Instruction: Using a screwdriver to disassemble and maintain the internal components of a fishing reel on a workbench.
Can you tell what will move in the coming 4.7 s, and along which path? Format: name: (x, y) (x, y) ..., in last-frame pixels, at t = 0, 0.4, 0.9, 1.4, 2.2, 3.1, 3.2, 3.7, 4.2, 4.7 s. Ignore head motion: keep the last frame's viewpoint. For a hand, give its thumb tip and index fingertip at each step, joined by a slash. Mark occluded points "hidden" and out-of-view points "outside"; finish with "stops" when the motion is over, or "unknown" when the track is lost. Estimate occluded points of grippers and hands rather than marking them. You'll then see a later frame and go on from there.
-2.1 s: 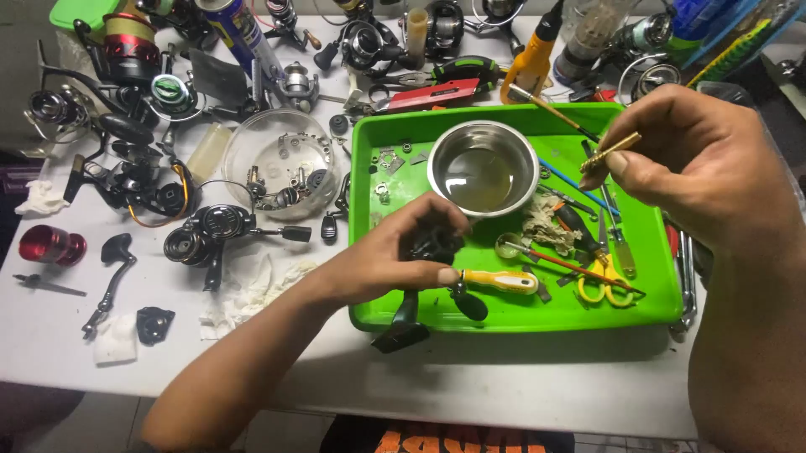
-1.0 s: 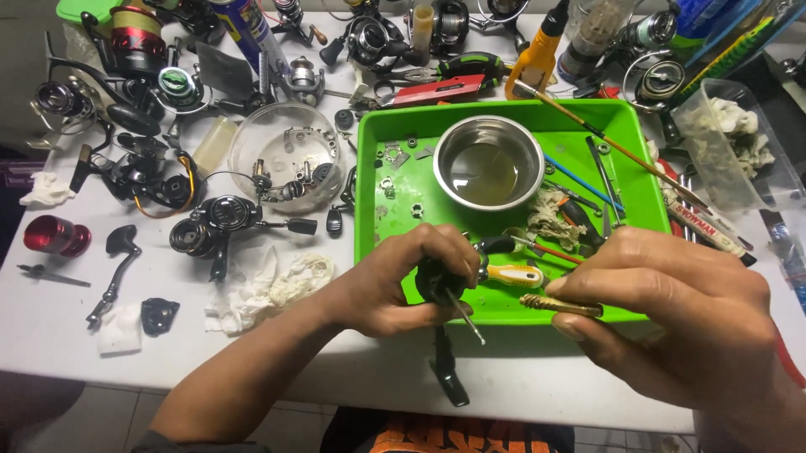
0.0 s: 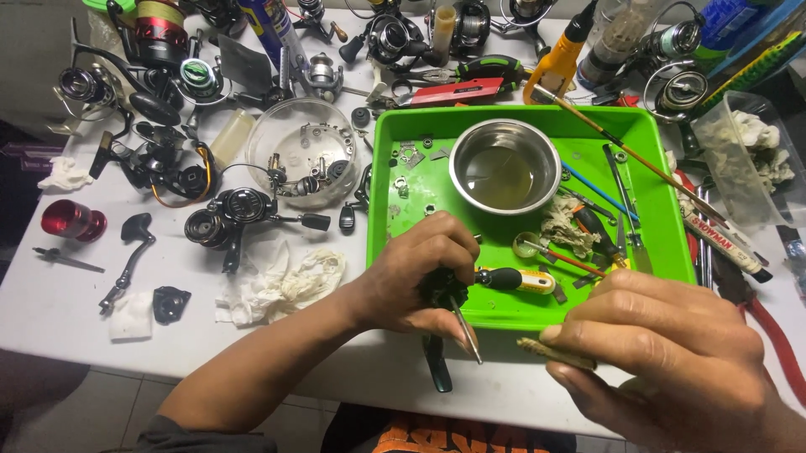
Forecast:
black fishing reel body: (441, 288) (437, 288) (436, 288) (432, 281) (432, 272) (430, 256) (431, 255) (438, 277) stops
brass pinion gear: (555, 352) (558, 363) (522, 418) hidden hidden (561, 256) (560, 258) (532, 312) (478, 415) (484, 395)
reel crank handle with black knob: (496, 278) (497, 280) (493, 276) (496, 271) (481, 263) (471, 252) (472, 252) (488, 252) (491, 260) (488, 263)
left hand: (468, 345)/(468, 277) (455, 361)/(460, 277) (461, 346)/(461, 274) (484, 312)/(455, 263) (476, 280)/(453, 256) (465, 275)/(450, 239) (467, 279)/(453, 240) (479, 330)/(457, 258) (483, 288)/(459, 258) (468, 321)/(464, 261)
right hand: (551, 365)/(548, 333) (549, 373)/(553, 344) (523, 425)/(529, 416) (498, 412)/(465, 382) (497, 401)/(471, 354) (573, 255)/(550, 262) (573, 258)/(546, 265) (554, 317)/(529, 303) (490, 437)/(487, 404) (492, 412)/(487, 388)

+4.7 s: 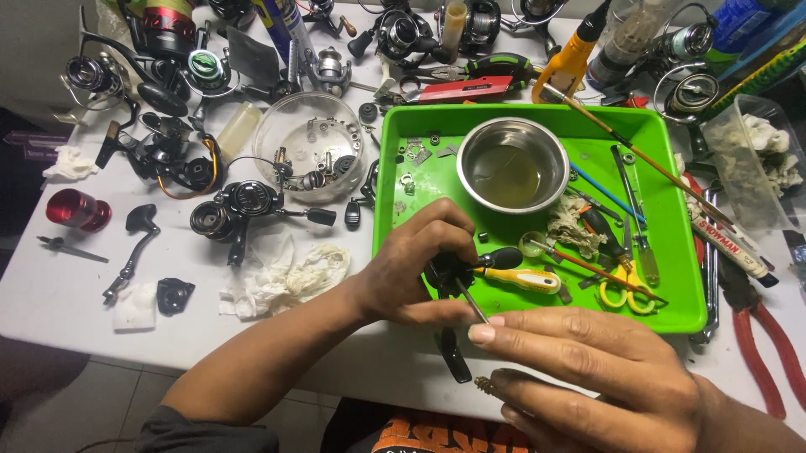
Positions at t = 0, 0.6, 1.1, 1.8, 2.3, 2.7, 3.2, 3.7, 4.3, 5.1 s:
black fishing reel body: (447, 273) (449, 273) (458, 279) (459, 280) (463, 280) (462, 281) (466, 283) (463, 286) (458, 290) (466, 282)
brass pinion gear: (494, 390) (522, 351) (492, 311) (478, 292) hidden hidden hidden hidden hidden hidden
left hand: (477, 317)/(473, 257) (478, 308)/(472, 254) (490, 302)/(481, 256) (490, 300)/(485, 263) (490, 299)/(484, 258) (491, 314)/(480, 248) (496, 311)/(485, 253) (499, 316)/(485, 274) (501, 310)/(482, 281) (488, 298)/(485, 269)
right hand: (502, 408)/(496, 383) (537, 365)/(526, 346) (487, 323)/(499, 305) (480, 305)/(486, 292) (491, 307)/(482, 291) (491, 312)/(486, 295) (491, 321)/(485, 301) (486, 318)/(491, 313) (484, 308)/(501, 311) (516, 298)/(497, 274)

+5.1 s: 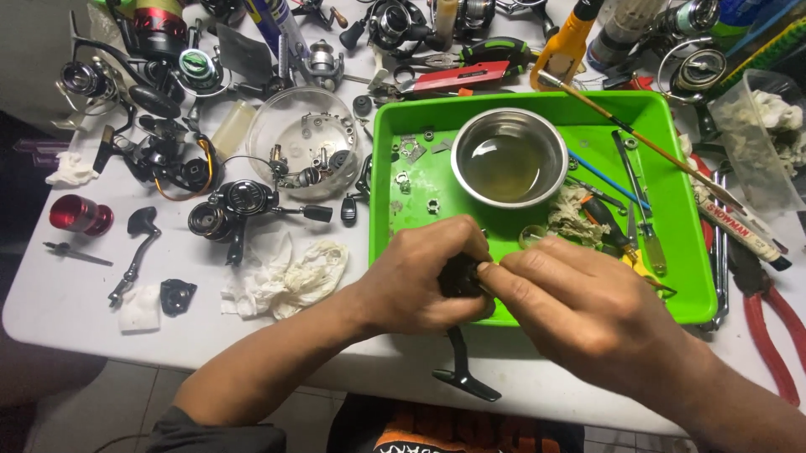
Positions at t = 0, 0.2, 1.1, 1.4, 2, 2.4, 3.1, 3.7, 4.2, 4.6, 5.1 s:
black fishing reel body: (460, 276) (464, 268) (419, 238) (427, 241) (418, 246) (422, 256) (423, 258) (420, 247) stops
reel crank handle with black knob: hidden (501, 322) (471, 302) (475, 304) (475, 303) (477, 315) (473, 317) (464, 299) (470, 303) stops
left hand: (483, 291)/(478, 262) (501, 293)/(505, 241) (417, 194)/(431, 198) (426, 199)/(435, 204) (420, 209)/(431, 215) (422, 228)/(432, 229) (420, 228)/(430, 231) (417, 211)/(426, 217) (422, 219)/(428, 226) stops
right hand: (507, 292)/(487, 268) (501, 278)/(503, 231) (470, 350)/(494, 334) (464, 338)/(491, 332) (475, 311)/(491, 344) (472, 275)/(461, 313) (461, 286)/(476, 320) (457, 281)/(474, 304) (457, 271)/(469, 300) stops

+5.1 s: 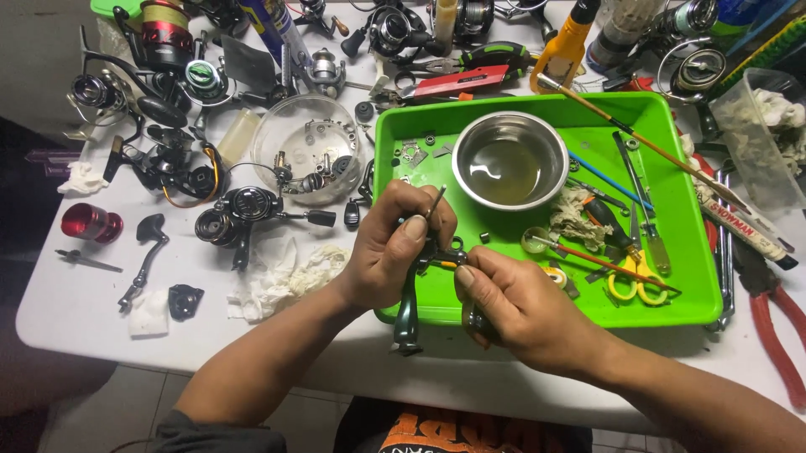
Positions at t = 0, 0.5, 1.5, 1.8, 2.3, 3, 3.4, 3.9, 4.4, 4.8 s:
black fishing reel body: (423, 252) (423, 251) (426, 248) (424, 249) (417, 251) (426, 269) (434, 288) (442, 298) (446, 291) (447, 283)
brass pinion gear: hidden hidden hidden hidden hidden (452, 270) (469, 290) (474, 301) (467, 299) (466, 299)
reel crank handle with black knob: (471, 305) (472, 305) (480, 305) (478, 306) (490, 307) hidden hidden hidden (514, 296) hidden
left hand: (421, 226)/(431, 226) (422, 220)/(431, 225) (424, 217)/(437, 221) (427, 227)/(442, 232) (434, 242)/(447, 245) (453, 277)/(446, 253) (459, 295)/(459, 275) (472, 304)/(467, 289) (474, 316)/(479, 277) (474, 307)/(471, 242)
right hand: (457, 274)/(474, 306) (457, 273)/(474, 303) (461, 267)/(469, 297) (462, 262)/(466, 304) (464, 264)/(469, 305) (470, 287)/(448, 246) (481, 310)/(443, 256) (492, 317)/(481, 309) (483, 302)/(464, 256) (474, 306)/(481, 292)

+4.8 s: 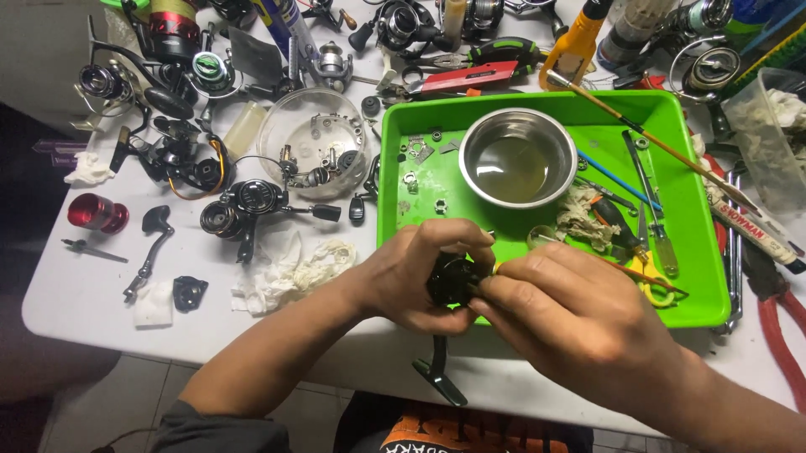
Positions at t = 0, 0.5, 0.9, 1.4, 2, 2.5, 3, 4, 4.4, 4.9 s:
black fishing reel body: (452, 279) (460, 290) (456, 277) (445, 280) (417, 221) (420, 230) (419, 232) (420, 211) stops
brass pinion gear: (471, 295) (470, 295) (469, 294) (455, 300) (423, 212) hidden hidden hidden hidden hidden
reel crank handle with black knob: hidden hidden hidden (525, 291) (491, 265) (473, 255) (471, 260) (473, 249) (487, 236) (482, 228)
left hand: (478, 303)/(477, 238) (476, 316)/(488, 259) (491, 299)/(485, 256) (486, 288)/(467, 259) (431, 237)/(449, 204) (415, 193)/(431, 193) (416, 191)/(427, 198) (415, 162)/(421, 165) (423, 164)/(428, 169) (422, 160)/(427, 167)
right hand: (480, 302)/(487, 288) (483, 310)/(515, 317) (482, 334)/(487, 276) (510, 314)/(509, 264) (471, 278)/(471, 211) (468, 277)/(464, 264) (465, 282)/(465, 299) (495, 292)/(494, 257) (508, 268)/(509, 252) (503, 258)/(504, 245)

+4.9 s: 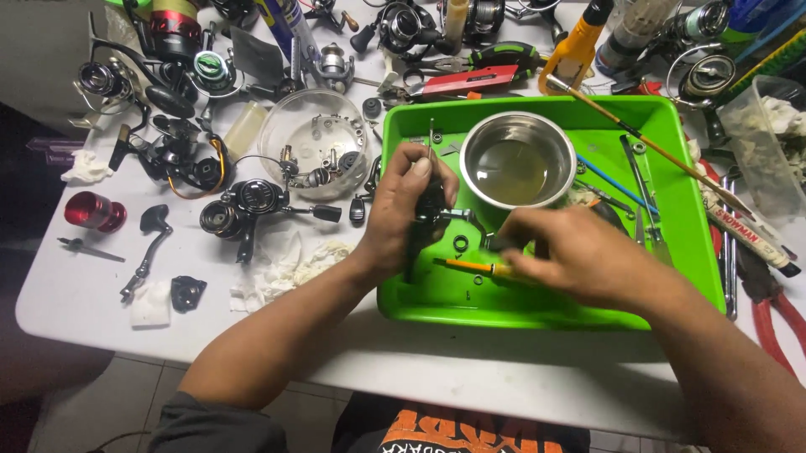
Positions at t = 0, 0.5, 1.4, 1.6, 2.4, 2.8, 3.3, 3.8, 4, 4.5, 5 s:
black fishing reel body: (428, 213) (440, 227) (436, 234) (443, 223) (418, 201) (453, 196) (455, 197) (445, 197) (439, 193) (428, 190) (431, 195)
brass pinion gear: hidden hidden hidden hidden hidden hidden (451, 166) (415, 160) (405, 157) (394, 174) (402, 196)
reel crank handle with black knob: (484, 232) (504, 210) (506, 236) (504, 260) (573, 212) (687, 169) (614, 193) (602, 189) (602, 189) hidden hidden
yellow-handled screwdriver: (504, 271) (504, 271) (504, 271) (504, 271) (504, 271) (504, 271) (504, 271) (504, 271) (511, 270) (527, 219) (517, 228)
left hand: (427, 164)/(432, 170) (450, 185)/(454, 188) (445, 188)/(456, 195) (444, 177)/(448, 184) (416, 155)/(424, 164) (452, 202)/(446, 163) (474, 217)/(458, 179) (430, 169)/(442, 167) (420, 160)/(441, 164) (413, 190)/(441, 150) (427, 227)/(452, 166)
right hand: (505, 262)/(505, 249) (532, 217)/(526, 202) (522, 252)/(513, 238) (533, 293)/(510, 281) (611, 213)/(587, 219) (699, 141)/(685, 170) (610, 200)/(657, 199) (556, 269)/(560, 248) (516, 284)/(533, 271) (551, 248)/(553, 224) (536, 258)/(539, 246)

